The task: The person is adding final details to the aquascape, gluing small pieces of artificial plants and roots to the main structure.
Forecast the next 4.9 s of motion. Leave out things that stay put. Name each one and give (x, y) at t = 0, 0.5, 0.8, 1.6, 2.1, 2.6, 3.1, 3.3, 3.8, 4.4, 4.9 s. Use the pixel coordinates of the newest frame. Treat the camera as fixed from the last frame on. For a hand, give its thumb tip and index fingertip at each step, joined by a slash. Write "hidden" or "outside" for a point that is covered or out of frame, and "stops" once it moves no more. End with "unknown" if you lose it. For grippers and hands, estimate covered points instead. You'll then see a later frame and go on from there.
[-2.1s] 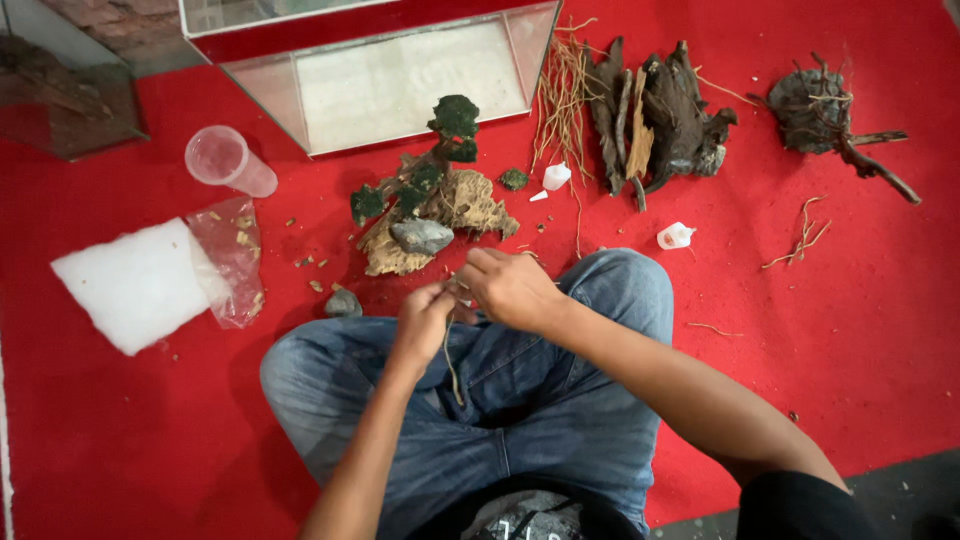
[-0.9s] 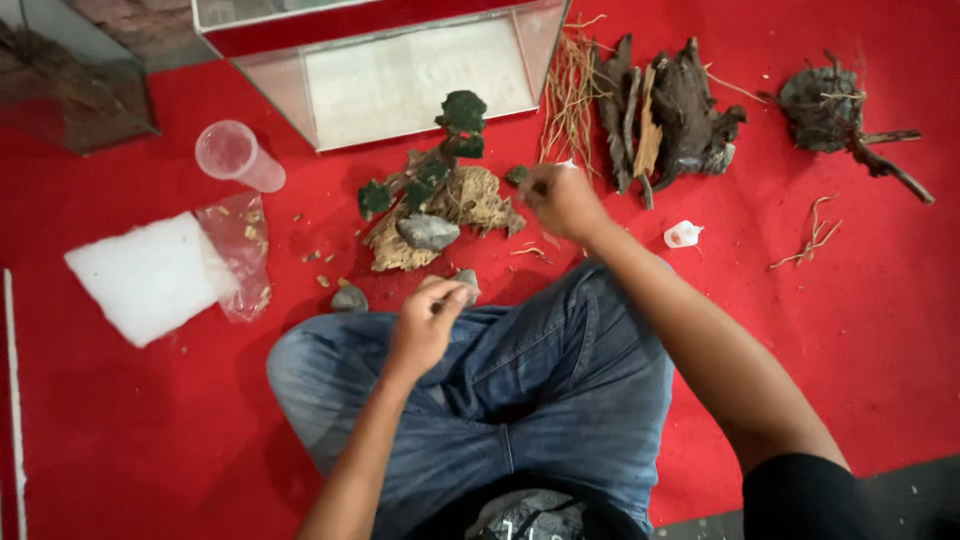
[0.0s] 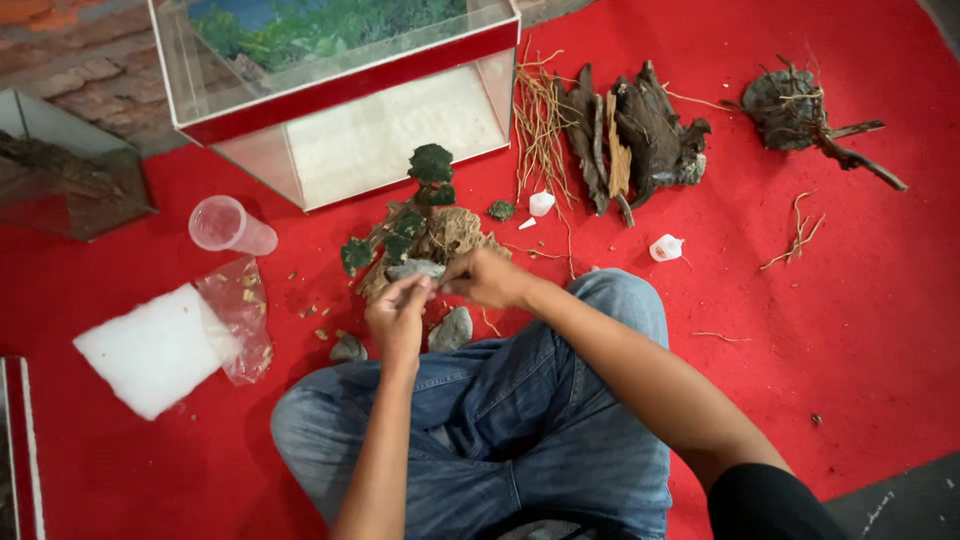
thin tan root strand: (458, 293) (438, 275) (416, 286) (411, 276) (419, 267) hidden hidden hidden (395, 286) (391, 283) (441, 280)
left hand: (428, 280)/(424, 276) (367, 295)/(361, 297) (377, 301)/(361, 297) (388, 309)/(359, 296) stops
right hand: (445, 288)/(439, 287) (440, 264)/(437, 266) (420, 272)/(419, 273) (413, 262)/(414, 265) (417, 258)/(417, 264) (422, 262)/(417, 264) (422, 252)/(417, 261) (426, 266)/(424, 270) (398, 287)/(395, 284) (393, 286)/(386, 285) (448, 282)/(444, 274)

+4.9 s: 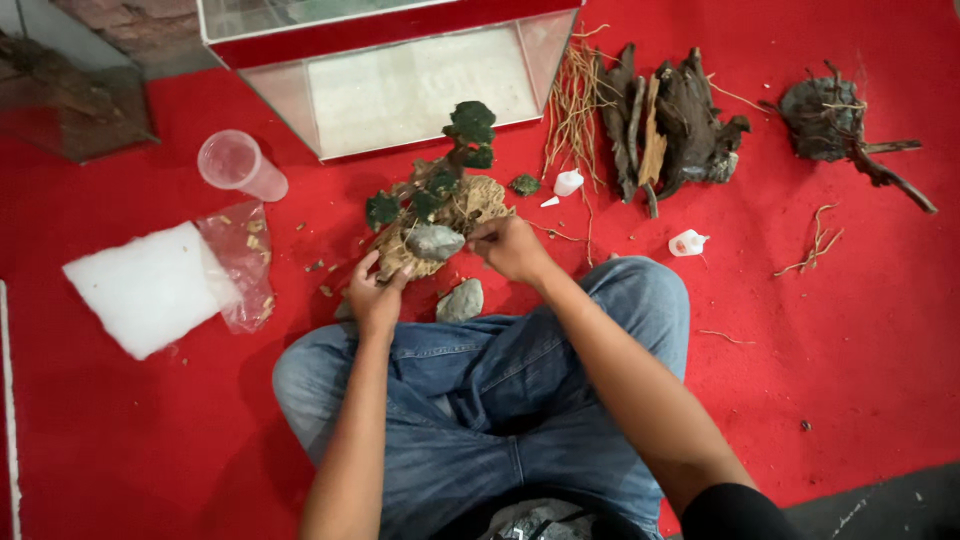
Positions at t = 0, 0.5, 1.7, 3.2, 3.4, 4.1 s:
thin tan root strand: (462, 245) (460, 254) (423, 258) (397, 237) stops
left hand: (407, 267)/(376, 250) (410, 266)/(377, 251) (405, 264)/(376, 252) (395, 270)/(374, 249) (387, 265)/(370, 250) (396, 247)/(371, 241)
right hand: (470, 247)/(465, 239) (461, 264)/(458, 259) (431, 261)/(428, 253) (405, 237)/(403, 234) (403, 240)/(402, 232) (403, 246)/(404, 239)

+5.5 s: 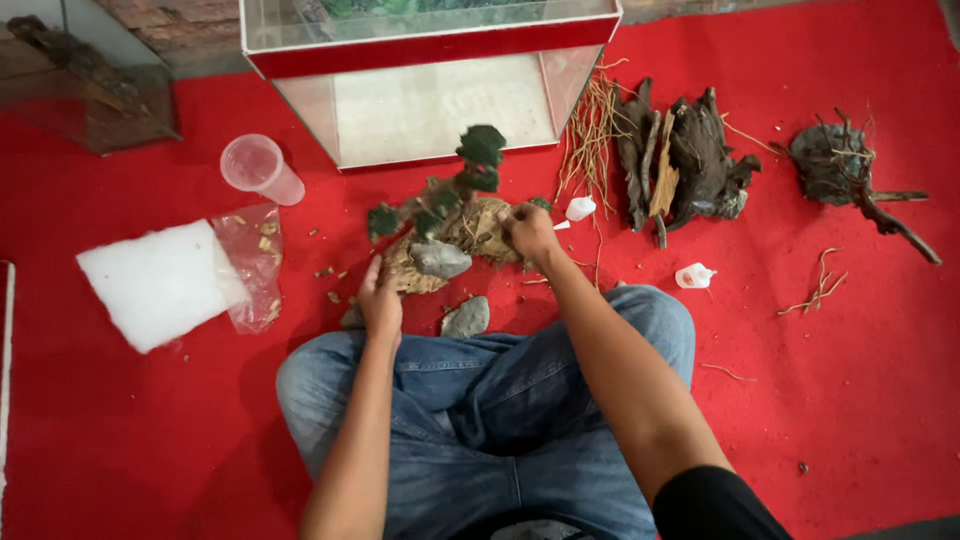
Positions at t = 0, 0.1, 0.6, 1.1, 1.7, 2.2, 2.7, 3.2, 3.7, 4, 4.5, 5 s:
miniature driftwood tree with green foliage and rock base: (447, 228) (443, 223) (441, 205) (444, 223) (440, 236) (448, 231) (441, 228) (451, 215) stops
thin tan root strand: hidden hidden hidden hidden hidden hidden hidden (401, 266) (406, 257) (424, 281) (472, 298) (485, 274)
left hand: (391, 270)/(374, 257) (387, 271)/(370, 255) (373, 267)/(356, 253) (385, 276)/(368, 265) (391, 288)/(374, 272) (399, 272)/(383, 261) (398, 269)/(383, 258) (406, 271)/(403, 258) (399, 273)/(401, 259) (397, 279)/(393, 271) (405, 260)/(392, 250) (399, 266)/(368, 254)
right hand: (498, 220)/(502, 225) (498, 215)/(506, 218) (513, 190)/(516, 199) (503, 213)/(506, 219) (494, 230)/(495, 234) (494, 224)/(495, 228) (483, 251)/(480, 250) (405, 267)/(407, 259) (407, 256)/(406, 260) (426, 294)/(422, 296) (495, 332)/(490, 331) (502, 293)/(497, 293)

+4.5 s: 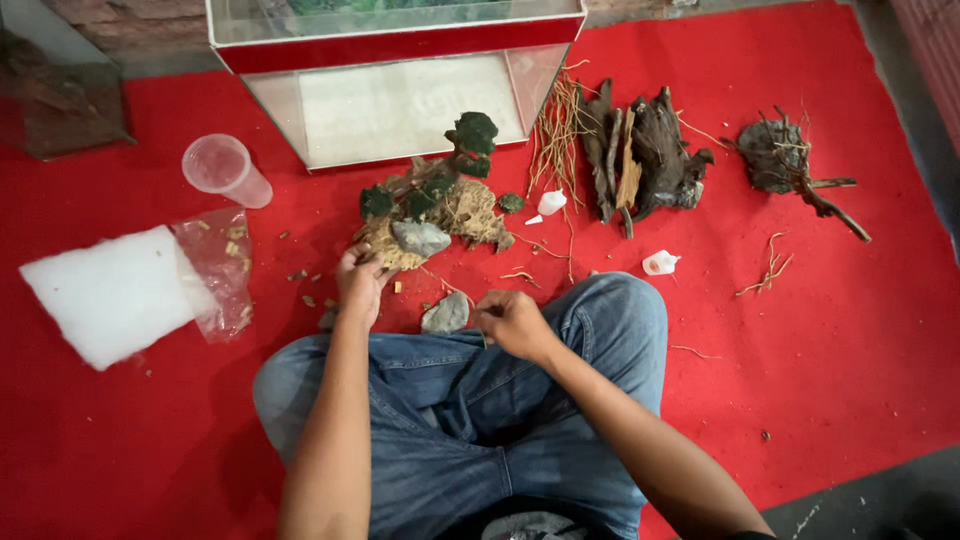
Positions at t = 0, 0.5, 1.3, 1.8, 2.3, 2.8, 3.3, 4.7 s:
thin tan root strand: (453, 288) (466, 262) (476, 310) (459, 296) (463, 296) (446, 287) (461, 277) (438, 300)
left hand: (382, 255)/(367, 246) (377, 260)/(344, 250) (454, 300)/(453, 295) (455, 302)/(453, 301) (455, 312)/(459, 308) (431, 285)/(438, 283) (457, 283)/(457, 283) (427, 305)/(424, 298)
right hand: (478, 320)/(473, 320) (484, 280)/(479, 281) (464, 296)/(459, 298) (464, 296)/(462, 294) (470, 295)/(477, 293) (459, 289)/(458, 292) (464, 276)/(469, 278) (480, 231)/(479, 234)

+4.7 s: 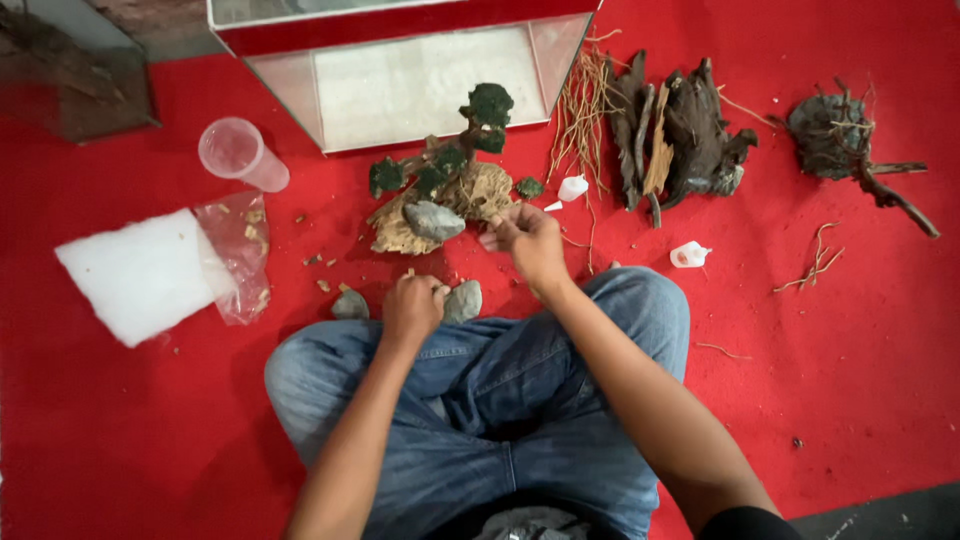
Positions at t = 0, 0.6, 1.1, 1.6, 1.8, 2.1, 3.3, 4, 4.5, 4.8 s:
left hand: (440, 290)/(438, 283) (379, 220)/(355, 216) (395, 216)/(372, 210) (391, 224)/(374, 209) (392, 226)/(374, 207) (401, 223)/(384, 206) (406, 217)/(399, 203) (404, 225)/(389, 203) stops
right hand: (494, 215)/(493, 218) (451, 192)/(448, 192) (456, 204)/(450, 203) (451, 196)/(450, 200) (442, 195)/(450, 200) (435, 193)/(443, 197) (431, 198)/(446, 204) (432, 194)/(443, 199) (422, 184)/(437, 208) (426, 183)/(441, 194)

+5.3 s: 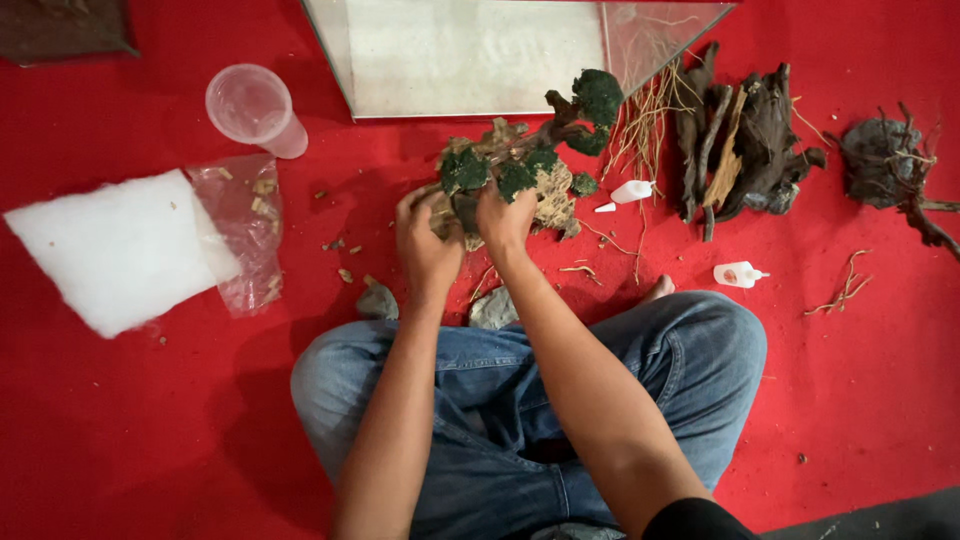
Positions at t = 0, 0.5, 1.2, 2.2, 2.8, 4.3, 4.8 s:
miniature driftwood tree with green foliage and rock base: (507, 174) (507, 174) (507, 174) (519, 158) stops
left hand: (456, 222)/(441, 194) (463, 224)/(450, 199) (489, 236)/(475, 186) (491, 229)/(490, 192) (503, 232)/(478, 186) (495, 232)/(471, 188) (493, 232)/(469, 185)
right hand: (490, 174)/(492, 170) (493, 169)/(500, 170) (490, 188)/(488, 185) (502, 184)/(490, 187) (497, 174)/(494, 184) (493, 182)/(492, 189) (493, 178)/(497, 181)

